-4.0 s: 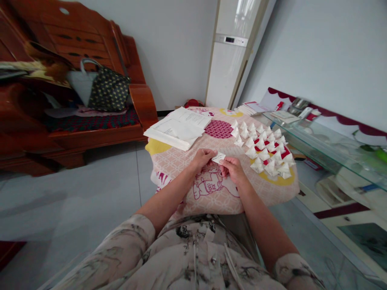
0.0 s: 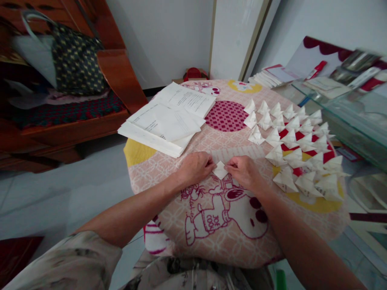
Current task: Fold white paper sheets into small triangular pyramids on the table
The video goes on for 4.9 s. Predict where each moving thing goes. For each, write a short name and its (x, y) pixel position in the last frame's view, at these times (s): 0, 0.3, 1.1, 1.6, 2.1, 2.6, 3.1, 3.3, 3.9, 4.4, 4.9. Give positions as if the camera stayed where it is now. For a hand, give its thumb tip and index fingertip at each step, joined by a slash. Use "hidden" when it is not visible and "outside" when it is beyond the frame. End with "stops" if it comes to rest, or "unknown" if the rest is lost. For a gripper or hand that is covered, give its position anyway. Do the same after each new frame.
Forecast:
small folded white paper: (220, 171) (220, 171) (219, 170) (222, 170) (222, 170) (221, 169) (225, 169) (227, 162) (227, 162) (225, 168) (223, 169)
left hand: (213, 164)/(209, 167) (214, 165)/(208, 167) (207, 163)/(206, 166) (219, 172)/(223, 174) (219, 172)/(222, 176) (218, 168)/(219, 163) (225, 170)/(227, 159) (225, 166)/(220, 164) (222, 162)/(220, 162) (223, 163)/(220, 165) (227, 163)/(219, 167)

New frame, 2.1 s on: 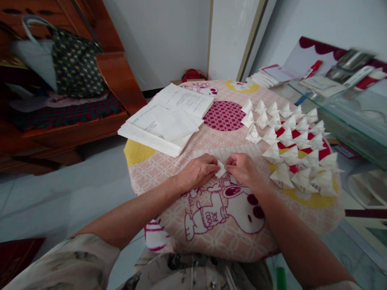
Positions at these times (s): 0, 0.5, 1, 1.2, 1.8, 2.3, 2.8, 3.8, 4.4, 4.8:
small folded white paper: (221, 169) (219, 168) (223, 167) (225, 161) (225, 161) (223, 166) (221, 167) (218, 158) (223, 166) (222, 169)
left hand: (217, 171)/(220, 175) (216, 167)/(217, 162) (223, 168)/(224, 158) (223, 164)/(218, 163) (220, 161)/(218, 161) (221, 162)/(218, 164) (224, 161)/(217, 166) (217, 162)/(216, 162) (218, 168)/(218, 169) (218, 173)/(217, 175)
right hand: (228, 167)/(228, 168) (223, 167)/(225, 168) (222, 169)/(229, 172) (226, 163)/(230, 167) (226, 163)/(231, 171) (224, 164)/(232, 173) (224, 162)/(230, 171) (224, 163)/(226, 167) (223, 162)/(222, 161) (229, 171)/(225, 174)

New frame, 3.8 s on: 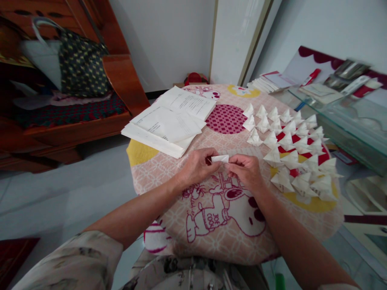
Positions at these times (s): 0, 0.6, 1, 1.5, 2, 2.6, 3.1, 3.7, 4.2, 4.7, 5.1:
small folded white paper: (220, 160) (224, 168) (223, 171) (222, 170) (222, 169) (222, 169) (224, 169) (226, 165) (225, 165) (225, 166) (226, 169)
left hand: (219, 164)/(218, 164) (219, 170)/(220, 171) (219, 175)/(218, 177) (216, 172)/(214, 175) (215, 165)/(213, 168) (216, 164)/(213, 166) (220, 166)/(219, 165) (225, 167)/(222, 167) (225, 167)/(222, 166) (226, 168)/(223, 165) (230, 172)/(226, 167)
right hand: (226, 165)/(227, 169) (225, 164)/(223, 163) (231, 173)/(226, 176) (227, 175)/(229, 183) (227, 170)/(232, 177) (228, 171)/(231, 175) (226, 170)/(230, 171) (231, 163)/(232, 174) (230, 165)/(230, 174) (231, 165)/(232, 175) (228, 167)/(229, 175)

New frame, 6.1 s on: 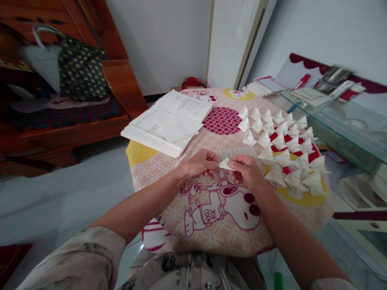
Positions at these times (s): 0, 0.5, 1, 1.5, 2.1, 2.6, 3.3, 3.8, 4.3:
small folded white paper: (226, 164) (221, 160) (218, 164) (216, 164) (216, 164) (219, 162) (222, 157) (224, 143) (225, 147)
left hand: (220, 167)/(217, 168) (228, 167)/(217, 170) (225, 163)/(215, 171) (223, 159)/(213, 167) (223, 157)/(213, 163) (224, 157)/(216, 163) (223, 157)/(215, 163) (224, 139)/(217, 148) (223, 140)/(216, 151)
right hand: (228, 163)/(232, 168) (225, 165)/(226, 173) (222, 168)/(222, 175) (219, 166)/(219, 172) (219, 165)/(221, 171) (222, 163)/(223, 169) (224, 161)/(223, 166) (226, 146)/(225, 153) (226, 146)/(225, 153)

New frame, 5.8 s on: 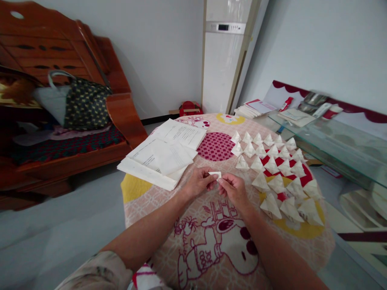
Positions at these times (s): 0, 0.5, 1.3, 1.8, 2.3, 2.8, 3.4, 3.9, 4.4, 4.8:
small folded white paper: (216, 176) (218, 178) (218, 178) (215, 180) (216, 178) (219, 178) (219, 182) stops
left hand: (220, 176)/(215, 180) (219, 177)/(216, 178) (218, 173)/(216, 177) (220, 179)/(215, 184) (220, 178)/(213, 185) (217, 173)/(215, 180) (215, 183)/(215, 180) (216, 186)/(217, 183) stops
right hand: (219, 180)/(219, 185) (219, 183)/(219, 185) (220, 182)/(222, 190) (217, 186)/(220, 193) (218, 184)/(221, 192) (222, 183)/(226, 189) (227, 182)/(221, 180) (222, 186)/(220, 184) (223, 182)/(219, 182) (221, 179)/(218, 182)

